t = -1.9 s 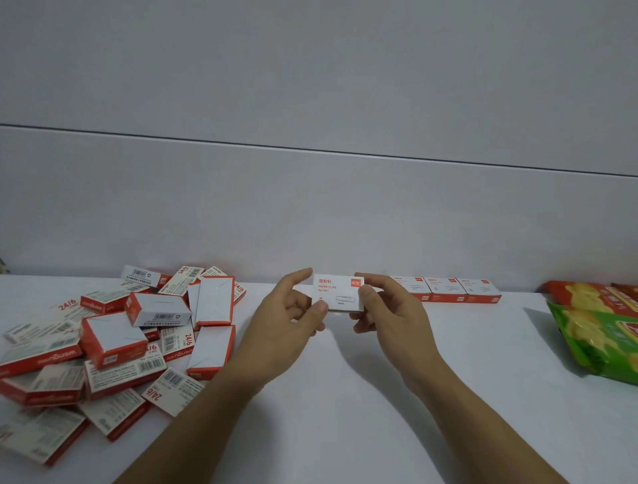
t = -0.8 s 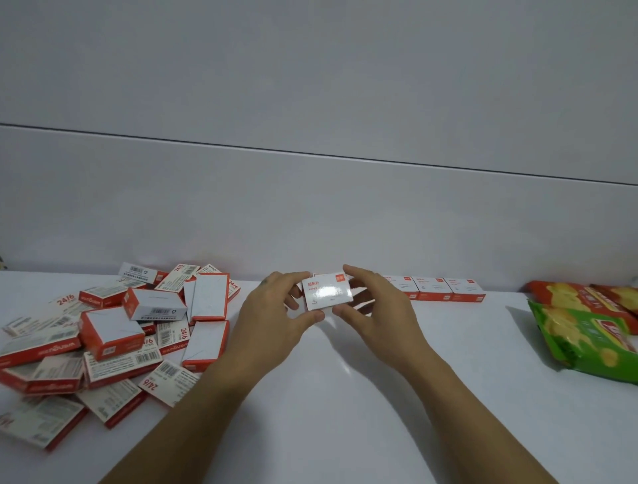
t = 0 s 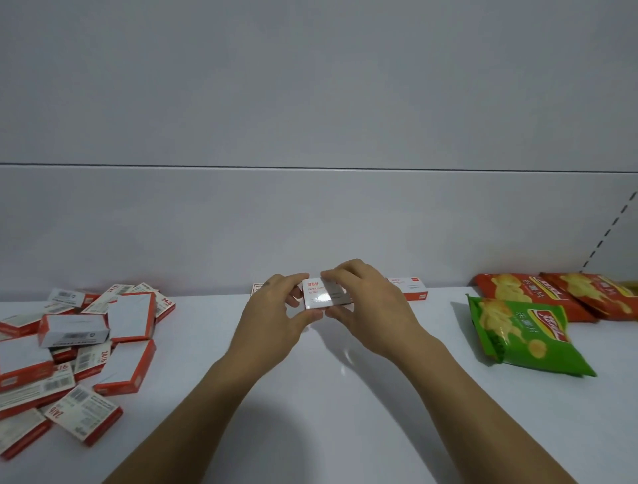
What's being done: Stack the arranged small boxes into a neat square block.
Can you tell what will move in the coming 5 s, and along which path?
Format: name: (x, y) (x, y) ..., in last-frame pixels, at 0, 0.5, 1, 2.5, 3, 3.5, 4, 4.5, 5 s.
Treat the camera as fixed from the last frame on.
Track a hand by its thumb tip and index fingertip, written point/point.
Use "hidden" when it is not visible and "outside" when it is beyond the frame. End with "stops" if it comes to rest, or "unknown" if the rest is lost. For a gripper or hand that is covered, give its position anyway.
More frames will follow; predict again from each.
white and red paper clip box: (325, 293) (344, 315) stops
white and red paper clip box: (410, 287) (410, 287) (410, 287) (379, 308) stops
flat red and white staple box: (83, 414) (83, 414) (83, 414) (83, 414) (83, 414) (83, 414) (80, 415) (215, 324) (273, 310)
left hand: (320, 310)/(307, 272) (330, 327)/(320, 292) (334, 329)/(327, 299) (336, 331)/(330, 295) (303, 329)/(294, 291) (57, 438)/(15, 386) (37, 466)/outside (175, 361)/(156, 304) (260, 337)/(254, 277)
right hand: (325, 304)/(322, 268) (349, 319)/(346, 300) (342, 311)/(342, 293) (383, 313)/(374, 303) (328, 311)/(325, 278) (93, 435)/(99, 385) (79, 431)/(79, 386) (221, 337)/(213, 304) (280, 330)/(276, 297)

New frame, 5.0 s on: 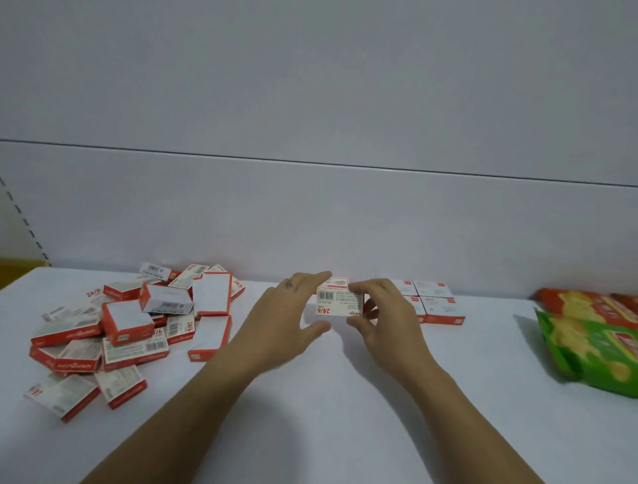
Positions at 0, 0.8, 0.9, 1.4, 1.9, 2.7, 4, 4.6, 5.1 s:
flat red and white staple box: (339, 301) (317, 295) (316, 292) (307, 284) (313, 282) (304, 296) (298, 286) (301, 283) (288, 283)
left hand: (333, 323)/(330, 267) (304, 309)/(301, 273) (303, 305)/(301, 270) (287, 277)/(301, 285) (306, 288)/(306, 278) (307, 293)/(300, 270) (285, 287)/(287, 280) (300, 283)/(296, 274) (233, 331)/(220, 295)
right hand: (349, 319)/(347, 288) (327, 311)/(327, 283) (325, 309)/(327, 281) (326, 293)/(325, 276) (334, 281)/(327, 276) (328, 293)/(320, 286) (347, 291)/(345, 277) (335, 299)/(328, 283) (279, 324)/(289, 284)

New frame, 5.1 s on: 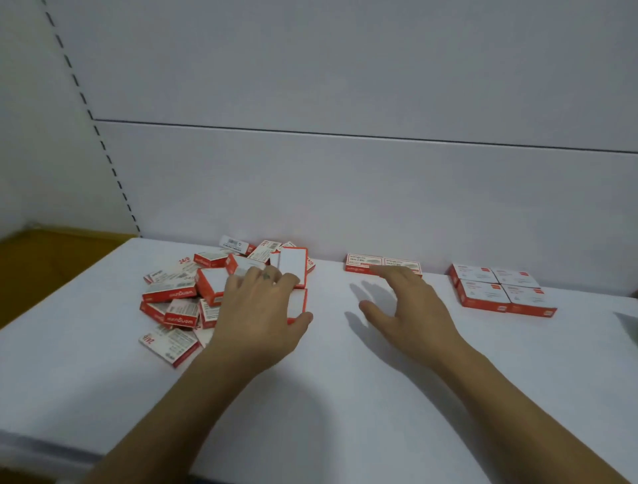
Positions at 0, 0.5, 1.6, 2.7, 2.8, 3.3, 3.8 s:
white and red paper clip box: (296, 304) (297, 306) (406, 260) (393, 272) (403, 268) (411, 268) (497, 261)
left hand: (316, 302)/(301, 267) (312, 310)/(288, 291) (378, 247)/(392, 247) (404, 271)/(390, 244) (408, 290)/(387, 245) (402, 289)/(391, 246) (443, 289)/(431, 258)
right hand: (360, 299)/(367, 261) (337, 321)/(339, 274) (415, 265)/(412, 256) (399, 279)/(403, 266) (410, 274)/(417, 260) (411, 287)/(414, 247) (498, 272)/(493, 255)

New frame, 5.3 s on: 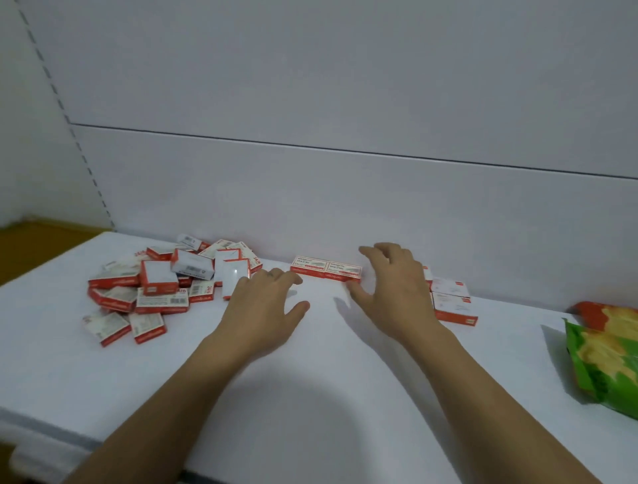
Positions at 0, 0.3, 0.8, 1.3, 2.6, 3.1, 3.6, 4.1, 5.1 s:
white and red paper clip box: (235, 276) (235, 276) (228, 277) (299, 280) (393, 283) (392, 287) (400, 292) (463, 278) hidden
left hand: (311, 297)/(304, 274) (226, 295)/(216, 266) (188, 305)/(173, 274) (285, 301)/(273, 247) (369, 262)/(387, 277) (376, 266)/(387, 277) (390, 310)/(399, 270) (399, 315)/(385, 269) (362, 298)/(355, 265)
right hand: (349, 276)/(361, 244) (251, 302)/(259, 260) (215, 288)/(233, 258) (309, 297)/(302, 248) (405, 284)/(403, 275) (406, 292)/(403, 279) (396, 310)/(407, 269) (464, 289)/(468, 267) (395, 279)/(404, 247)

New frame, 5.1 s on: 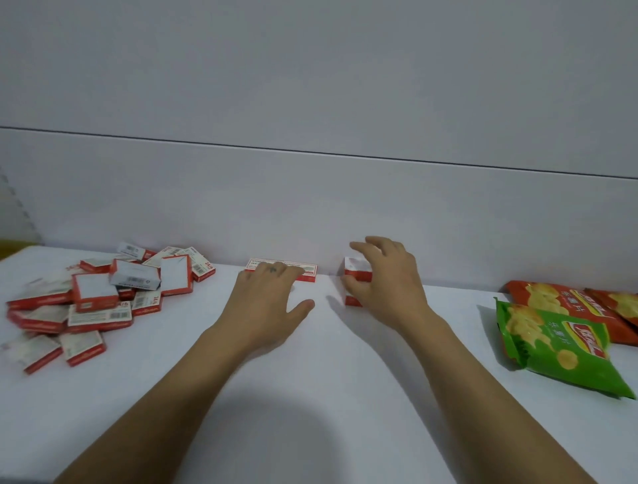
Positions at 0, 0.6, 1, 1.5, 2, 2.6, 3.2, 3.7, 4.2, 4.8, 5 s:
white and red paper clip box: (95, 291) (95, 291) (89, 287) (94, 292) (243, 265) (276, 286) (258, 268) (270, 274) (267, 274) (284, 276) (318, 281)
left hand: (314, 295)/(306, 262) (89, 323)/(65, 284) (26, 328)/outside (47, 308)/(33, 270) (223, 289)/(219, 235) (277, 298)/(267, 270) (259, 283)/(252, 251) (278, 291)/(271, 258) (278, 297)/(271, 254) (282, 293)/(278, 254) (299, 299)/(297, 255)
right hand: (345, 274)/(352, 242) (133, 317)/(140, 271) (50, 308)/(84, 289) (81, 306)/(99, 280) (249, 282)/(243, 256) (286, 298)/(280, 271) (250, 279)/(267, 246) (284, 276)/(264, 265) (290, 267)/(287, 258) (282, 295)/(292, 253) (319, 294)/(325, 257)

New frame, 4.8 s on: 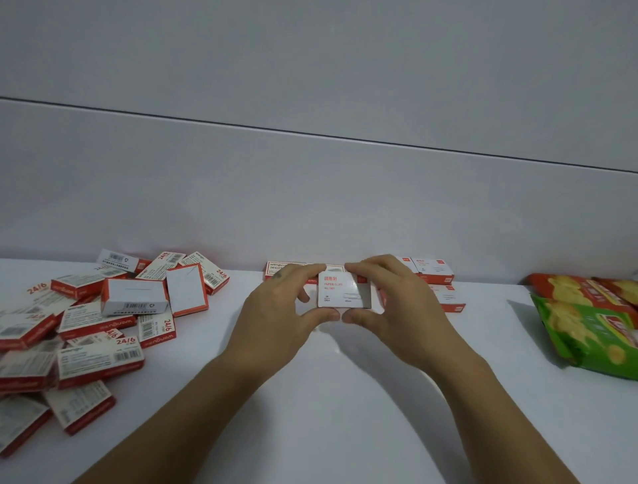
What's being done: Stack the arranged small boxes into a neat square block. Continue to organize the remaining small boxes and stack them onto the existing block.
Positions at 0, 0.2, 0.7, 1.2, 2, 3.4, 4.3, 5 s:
white and red paper clip box: (343, 289) (372, 290) (404, 287) (403, 286) (409, 288) stops
white and red paper clip box: (134, 296) (134, 296) (134, 296) (134, 296) (134, 296) (277, 283) (308, 285) (326, 296)
left hand: (339, 309)/(328, 262) (358, 314)/(345, 262) (354, 320)/(348, 292) (341, 316)/(333, 292) (183, 336)/(168, 287) (252, 295)/(241, 246) (306, 294)/(292, 271) (324, 318)/(314, 273)
right hand: (338, 311)/(344, 260) (372, 305)/(373, 261) (411, 297)/(404, 273) (414, 296)/(407, 274) (216, 322)/(225, 267) (289, 292)/(280, 275) (329, 300)/(334, 269) (334, 316)/(333, 265)

